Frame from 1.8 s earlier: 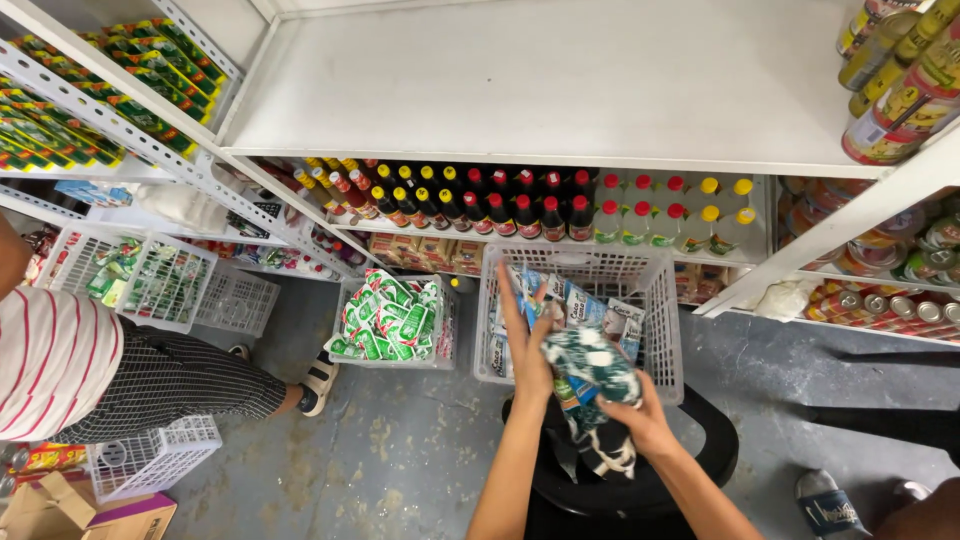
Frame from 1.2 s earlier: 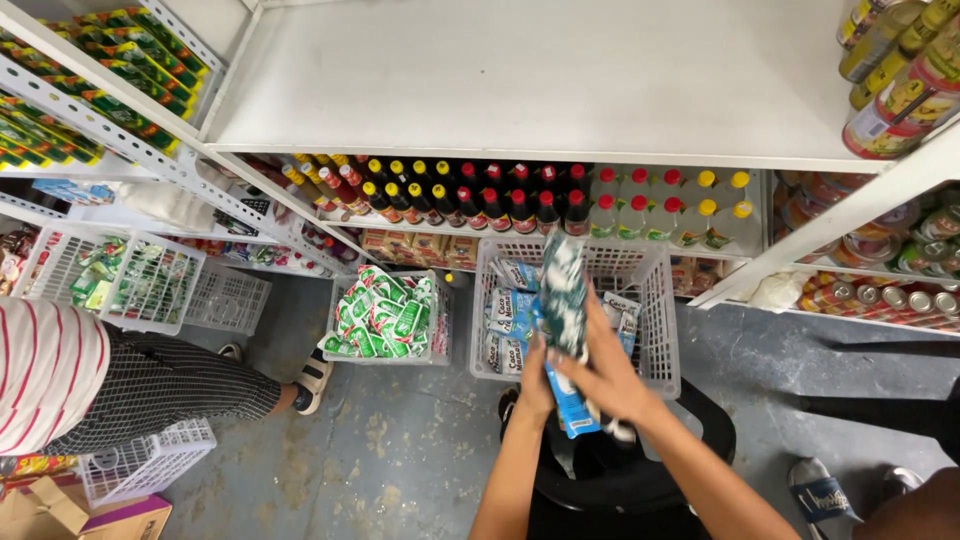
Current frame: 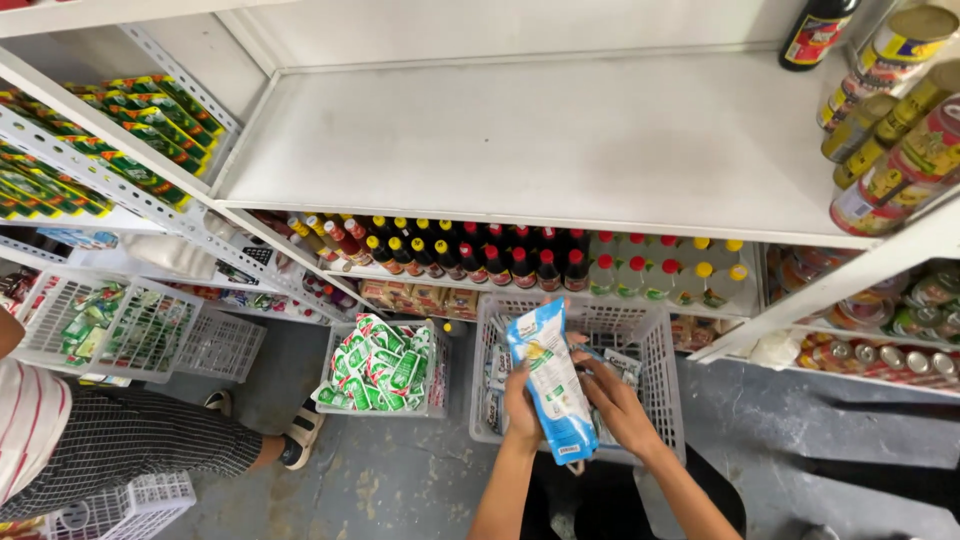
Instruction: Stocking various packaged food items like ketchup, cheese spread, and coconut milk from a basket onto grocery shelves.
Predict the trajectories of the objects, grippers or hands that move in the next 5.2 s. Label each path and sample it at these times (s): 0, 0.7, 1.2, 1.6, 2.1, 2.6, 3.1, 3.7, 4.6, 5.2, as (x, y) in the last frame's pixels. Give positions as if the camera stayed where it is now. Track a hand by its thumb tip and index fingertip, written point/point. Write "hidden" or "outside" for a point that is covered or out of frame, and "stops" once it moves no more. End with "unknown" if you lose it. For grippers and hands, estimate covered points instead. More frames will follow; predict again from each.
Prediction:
blue Coco Mama coconut milk pouch: (552, 381) (491, 281) outside outside outside outside outside outside outside outside
dark patterned cloth: (577, 379) (544, 366) stops
left hand: (524, 360)/(554, 319) (502, 278)/(492, 210) (591, 0)/outside outside outside outside outside outside outside outside
right hand: (586, 381)/(585, 359) (517, 342)/(542, 282) (706, 24)/outside outside outside outside outside outside outside outside

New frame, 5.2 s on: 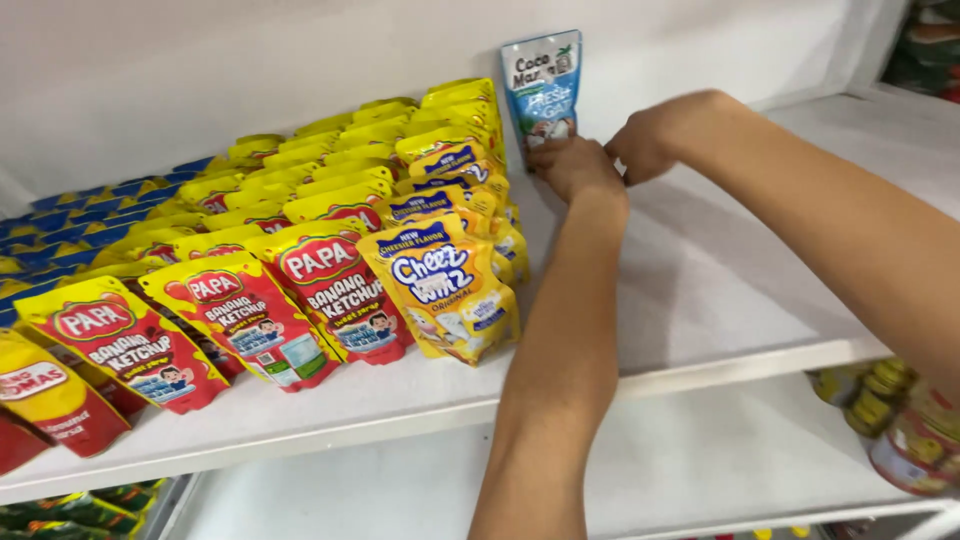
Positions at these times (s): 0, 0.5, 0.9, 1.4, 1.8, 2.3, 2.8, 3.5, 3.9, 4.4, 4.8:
left hand: (594, 164)/(545, 145) (691, 245)/(690, 204) outside outside outside outside outside outside outside outside outside
right hand: (634, 190)/(610, 165) (784, 319)/(773, 282) outside outside outside outside outside outside outside outside outside

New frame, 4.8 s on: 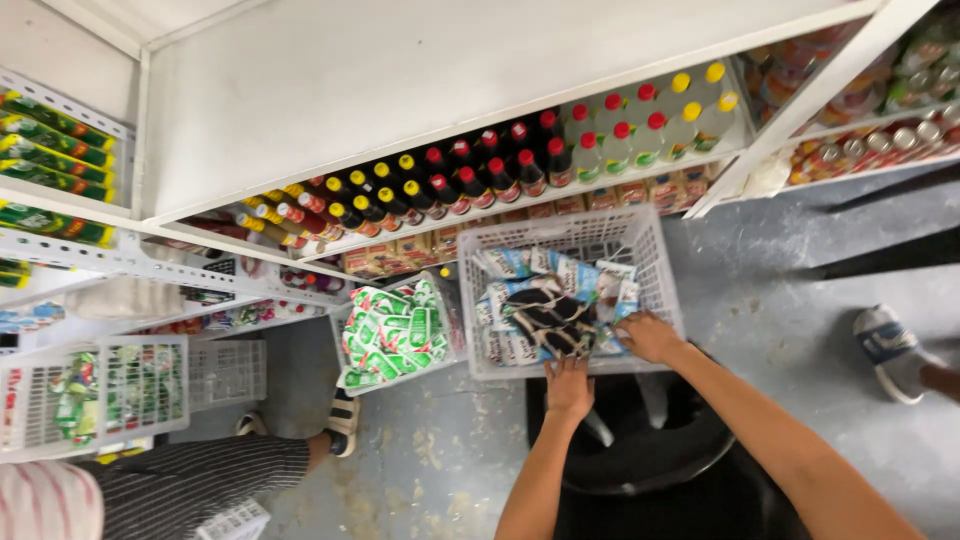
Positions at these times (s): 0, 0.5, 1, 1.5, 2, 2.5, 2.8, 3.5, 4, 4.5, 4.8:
blue Coco Mama coconut milk pouch: hidden hidden hidden hidden hidden hidden (481, 308) (473, 301) (500, 318) (514, 319) (539, 294)
dark patterned cloth: (549, 318) (549, 318) (549, 318) (549, 318) (549, 318) (496, 336) (492, 324) (528, 306) (537, 297) (483, 243) (492, 222)
white plastic basket: (567, 294) (586, 308) (602, 313) (595, 311) (532, 344) (510, 331) stops
black plastic chair: (630, 428) (645, 432) (644, 436) (627, 443) (525, 478) (471, 444) stops
left hand: (591, 380)/(580, 351) (687, 350)/(653, 345) (691, 360)/(670, 357) (677, 366)/(660, 365) (607, 397)/(579, 392) (540, 352)/(511, 349) (508, 344)/(469, 346) (461, 300)/(437, 302) (499, 317)/(498, 325) (508, 317)/(522, 298) (539, 301)/(541, 283)
right hand: (618, 343)/(614, 328) (676, 337)/(653, 327) (695, 349)/(662, 331) (705, 355)/(664, 333) (694, 352)/(659, 328) (606, 351)/(579, 336) (573, 352)/(553, 339) (569, 295)/(555, 310) (573, 298)/(569, 295) (504, 305)/(500, 282) (512, 233)/(516, 234)

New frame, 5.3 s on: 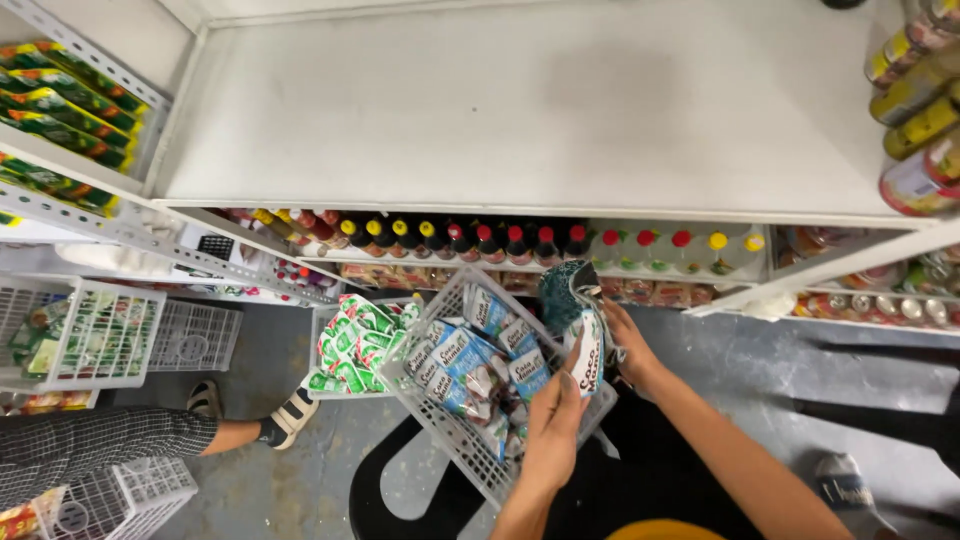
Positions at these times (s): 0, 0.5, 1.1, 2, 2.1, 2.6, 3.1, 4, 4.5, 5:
blue Coco Mama coconut milk pouch: (586, 353) (573, 313) (546, 307) (457, 320) (441, 320) (492, 306) (660, 72) outside outside outside
dark patterned cloth: (570, 300) (647, 346) (672, 344) (519, 357) (526, 371) (550, 386) stops
left hand: (565, 368)/(576, 338) (527, 336)/(500, 306) (518, 316)/(548, 281) (495, 343)/(449, 318) (456, 344)/(435, 315) (528, 309)/(447, 271) (701, 189)/(640, 36) unknown
right hand: (608, 311)/(594, 301) (643, 347)/(635, 323) (704, 395)/(688, 356) (534, 412)/(517, 363) (537, 425)/(516, 379) (561, 357)/(556, 319) (711, 149)/(704, 96) outside outside outside

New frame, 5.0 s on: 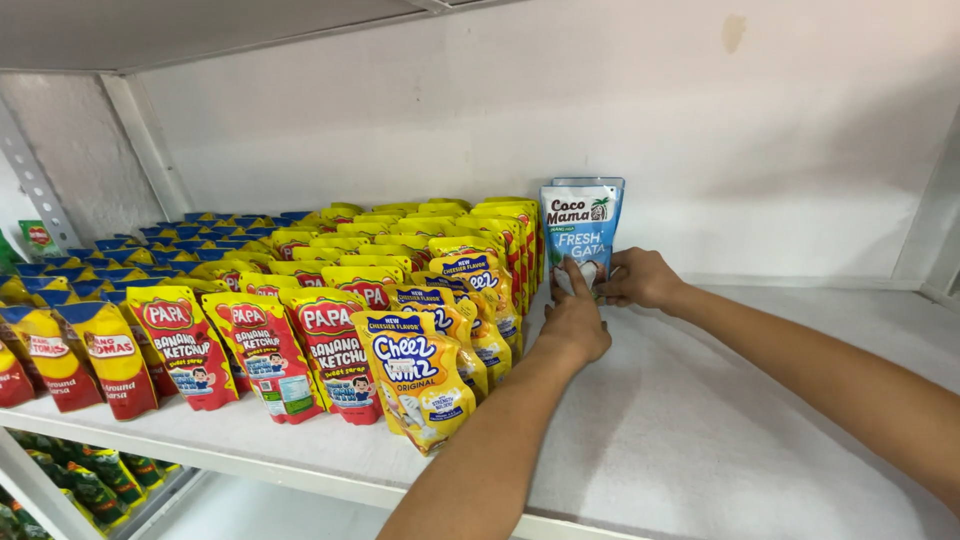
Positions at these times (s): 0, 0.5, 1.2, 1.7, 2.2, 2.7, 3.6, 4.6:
blue Coco Mama coconut milk pouch: (579, 240) (578, 241) (555, 233) (555, 233) hidden hidden hidden hidden
left hand: (600, 330)/(562, 257) (607, 337)/(563, 262) (588, 337)/(589, 296) outside outside outside outside outside
right hand: (600, 291)/(602, 284) (607, 285)/(608, 288) (632, 353)/(618, 308) outside outside outside outside outside

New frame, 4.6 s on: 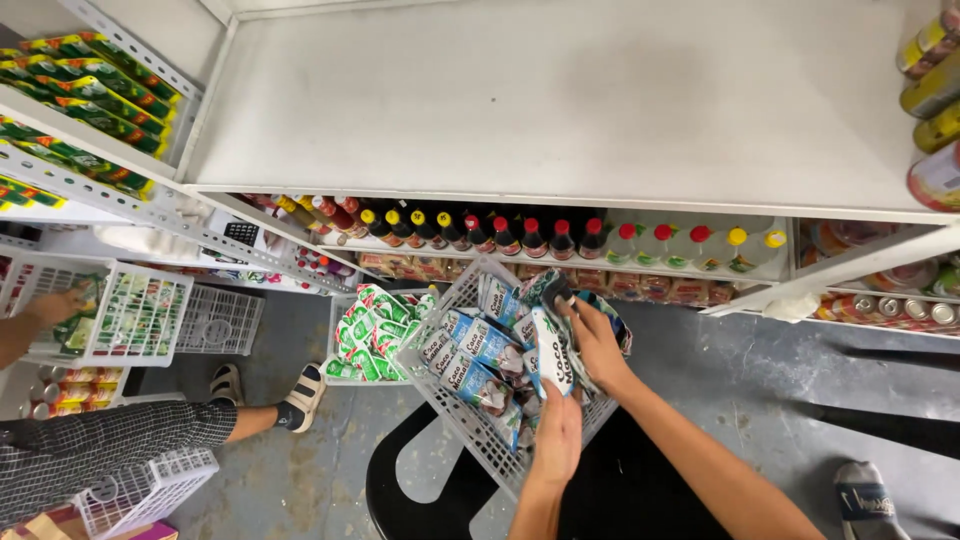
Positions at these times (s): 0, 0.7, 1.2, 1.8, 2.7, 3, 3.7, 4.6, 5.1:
blue Coco Mama coconut milk pouch: (549, 357) (557, 296) (511, 287) (554, 328) (446, 341) (440, 348) (528, 324) hidden hidden
dark patterned cloth: (582, 312) (642, 328) (611, 344) (575, 308) (539, 389) (523, 427) hidden hidden hidden
left hand: (543, 382)/(560, 356) (507, 311)/(504, 288) (500, 328)/(539, 294) (560, 361)/(561, 324) (400, 367)/(439, 300) (431, 359)/(419, 320) (507, 385)/(479, 341) unknown
right hand: (564, 309)/(555, 304) (625, 329)/(625, 304) (628, 403)/(576, 370) (569, 315)/(553, 273) (571, 428)/(532, 421) (530, 454)/(521, 398) (549, 369)/(541, 319) unknown

